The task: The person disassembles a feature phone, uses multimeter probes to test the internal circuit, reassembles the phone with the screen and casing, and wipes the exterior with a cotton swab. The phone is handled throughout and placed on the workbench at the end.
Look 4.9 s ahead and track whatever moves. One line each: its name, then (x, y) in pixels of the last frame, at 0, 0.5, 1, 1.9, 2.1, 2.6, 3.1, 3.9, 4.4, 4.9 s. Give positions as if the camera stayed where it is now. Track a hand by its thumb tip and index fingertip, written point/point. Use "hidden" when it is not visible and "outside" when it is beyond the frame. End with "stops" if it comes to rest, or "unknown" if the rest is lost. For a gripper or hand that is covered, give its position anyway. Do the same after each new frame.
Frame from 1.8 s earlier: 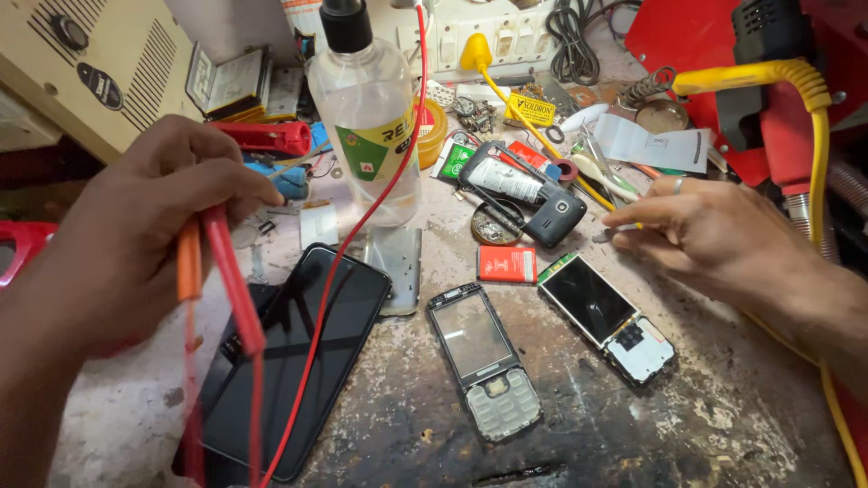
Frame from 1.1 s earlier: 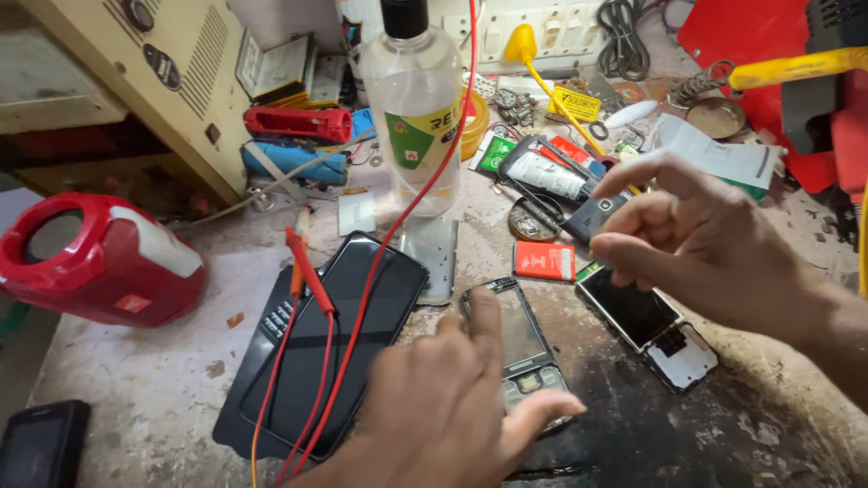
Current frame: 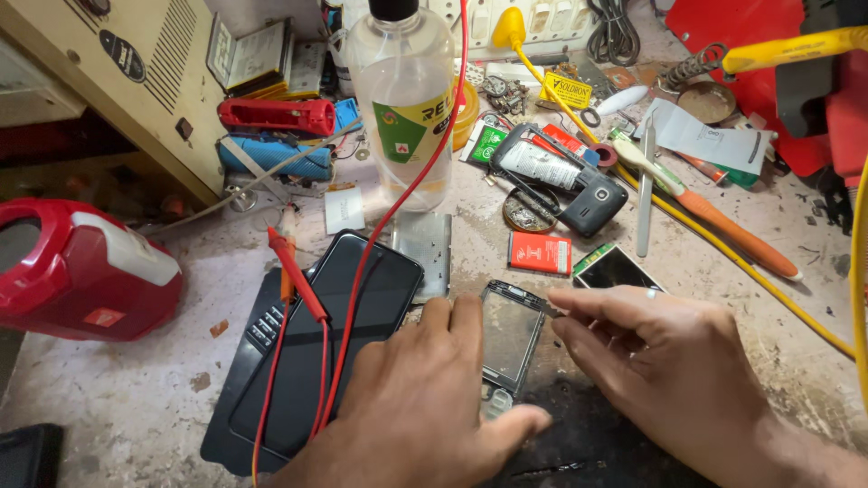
phone front casing with keypad: (509, 352) (493, 354) (489, 341) stops
phone circuit board with screen: (614, 271) (614, 271) (614, 271) (614, 271) (614, 271) (614, 271) (614, 271) (644, 327) (660, 334) (660, 327)
tiny dark phone component: (550, 309) (528, 308) (520, 305) (516, 293) (512, 299) (511, 296) (588, 310) (714, 333) (705, 299) (684, 308)
left hand: (536, 418)/(463, 288) (511, 404)/(462, 320) (505, 390)/(457, 303) (510, 389)/(464, 308) (511, 389)/(467, 303) (508, 388)/(468, 301) (522, 372)/(453, 246) (653, 378)/(584, 301) (692, 408)/(650, 323) (669, 368)/(640, 273)
right hand: (567, 334)/(556, 299) (540, 325)/(540, 301) (532, 327)/(530, 301) (527, 310)/(527, 288) (528, 318)/(524, 294) (527, 317)/(523, 293) (627, 308)/(623, 285) (727, 339)/(703, 338) (725, 322)/(720, 300) (696, 325)/(698, 307)

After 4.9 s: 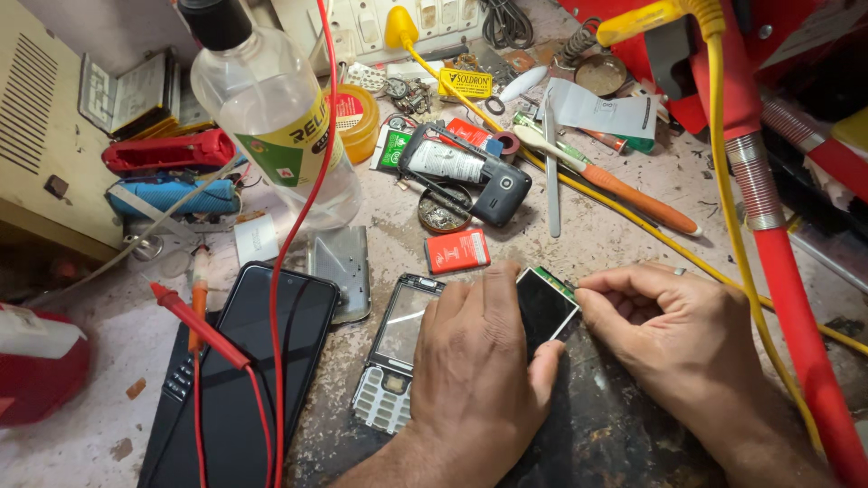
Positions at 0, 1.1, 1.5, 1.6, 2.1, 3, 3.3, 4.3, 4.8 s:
tiny dark phone component: (574, 287) (567, 280) (563, 279) (564, 278) (564, 279) (562, 278) (561, 278) (555, 275) (555, 274)
right hand: (585, 302)/(587, 284) (578, 294)/(580, 278) (577, 297)/(574, 275) (578, 296)/(574, 275) (578, 293)/(576, 274) (576, 295)/(573, 274) (576, 294)/(573, 274) (569, 291)/(563, 268) (569, 290)/(563, 268)

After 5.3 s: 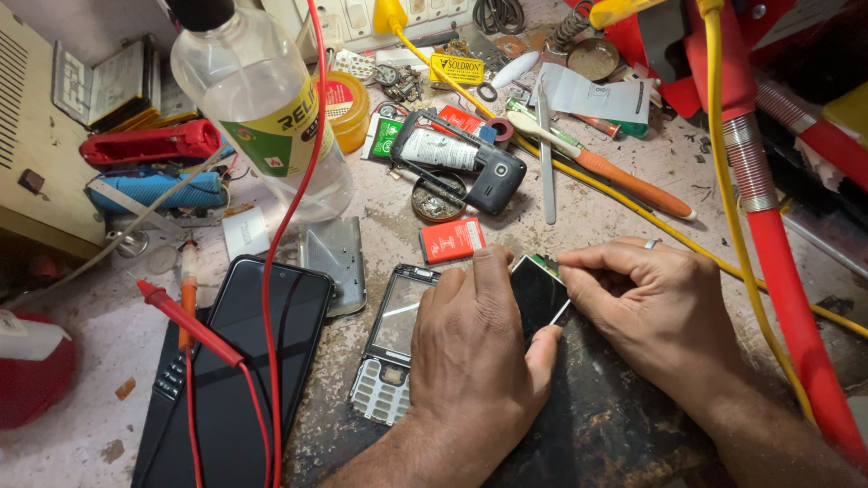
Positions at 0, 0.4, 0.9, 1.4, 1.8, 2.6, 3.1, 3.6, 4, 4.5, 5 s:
phone circuit board with screen: (534, 301) (537, 302) (538, 303) (540, 303) (541, 307) (511, 365) (511, 365) (500, 356) (512, 358) (494, 322) (464, 311)
black phone back housing: (458, 163) (458, 163) (458, 163) (458, 163) (458, 163) (456, 169) (458, 263) (357, 253) (351, 249) (435, 282) (458, 302)
left hand: (552, 338)/(507, 252) (552, 341)/(510, 254) (553, 339)/(508, 253) (555, 340)/(510, 253) (554, 343)/(510, 256) (447, 236)/(382, 203) (402, 232)/(401, 189) (279, 239)/(296, 220) (269, 245)/(265, 211) (370, 265)/(424, 257) (352, 262)/(431, 266)
right hand: (567, 277)/(562, 257) (569, 278)/(564, 258) (570, 277)/(564, 257) (571, 278)/(566, 258) (575, 273)/(572, 255) (517, 196)/(522, 177) (575, 296)/(608, 201) (557, 375)/(482, 293) (563, 366)/(509, 289) (559, 347)/(540, 238) (535, 338)/(529, 235)

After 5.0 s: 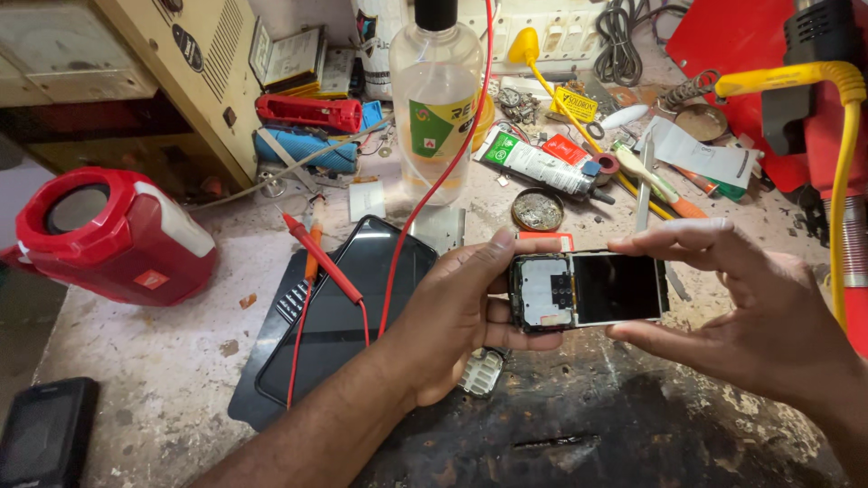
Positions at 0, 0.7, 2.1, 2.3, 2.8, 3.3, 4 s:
phone circuit board with screen: (591, 290) (585, 295) (626, 247) (627, 248) (624, 248) (621, 262) (604, 263)
black phone back housing: (576, 287) (574, 292) (554, 288) (555, 288) (554, 287) (567, 273) (584, 269)
left hand: (505, 231)/(556, 254) (529, 251)/(568, 266) (549, 260)/(547, 275) (546, 256)/(547, 273) (549, 262)/(548, 273) (530, 241)/(536, 234) (535, 241)/(551, 221)
right hand: (627, 339)/(644, 249) (621, 344)/(632, 248) (640, 284)/(686, 203) (642, 288)/(679, 210) (634, 291)/(688, 204) (640, 303)/(698, 207) (629, 313)/(673, 222)

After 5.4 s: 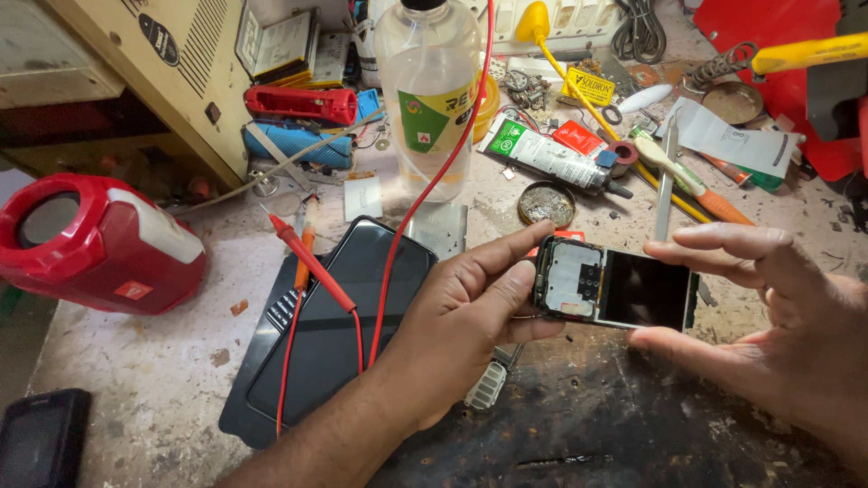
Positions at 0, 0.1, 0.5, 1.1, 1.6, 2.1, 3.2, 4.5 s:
phone circuit board with screen: (617, 286) (617, 287) (617, 285) (615, 287) (615, 288) (595, 315) (600, 296) (599, 294)
black phone back housing: (606, 286) (606, 287) (610, 285) (610, 287) (611, 288) (592, 315) (597, 296) (598, 294)
left hand: (530, 268)/(559, 229) (537, 276)/(558, 230) (550, 298)/(555, 223) (534, 274)/(560, 232) (548, 291)/(559, 229) (571, 326)/(540, 278) (562, 306)/(574, 271) (563, 312)/(568, 264)
right hand: (638, 331)/(691, 230) (638, 332)/(692, 231) (641, 335)/(688, 228) (638, 339)/(683, 232) (637, 338)/(676, 234) (625, 360)/(640, 264) (696, 315)/(691, 208) (698, 278)/(651, 237)

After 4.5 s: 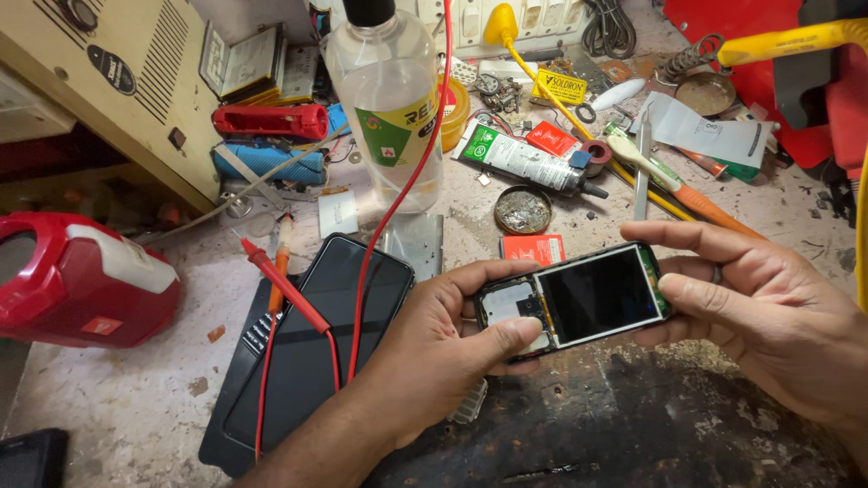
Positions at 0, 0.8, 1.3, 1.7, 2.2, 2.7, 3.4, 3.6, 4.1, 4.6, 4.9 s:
phone front casing with keypad: (469, 401) (469, 401) (469, 401) (469, 401) (497, 340) (526, 327) (537, 308) (531, 305) (645, 127) (572, 267) (546, 327)
phone circuit board with screen: (574, 302) (581, 343) (508, 253) (451, 225) (453, 214) (440, 207) (428, 199) (432, 203) (467, 237) (523, 329) hidden
black phone back housing: (572, 302) (581, 346) (508, 256) (451, 228) (453, 217) (440, 210) (429, 202) (432, 206) (467, 239) (522, 334) hidden
left hand: (534, 326)/(540, 274) (564, 391)/(569, 341) (508, 308)/(498, 263) (458, 266)/(443, 208) (369, 196)/(449, 190) (313, 178)/(440, 180) (286, 170)/(424, 173) (292, 167)/(430, 176) (336, 187)/(466, 213) (398, 209)/(535, 295) (402, 208)/(547, 301)
right hand: (673, 279)/(625, 238) (685, 261)/(625, 233) (624, 305)/(604, 250) (519, 347)/(498, 310) (544, 357)/(496, 276) (577, 265)/(545, 253) (625, 275)/(598, 252) (616, 272)/(587, 267) (745, 57)/(701, 89) (683, 244)/(641, 239) (638, 325)/(609, 318)

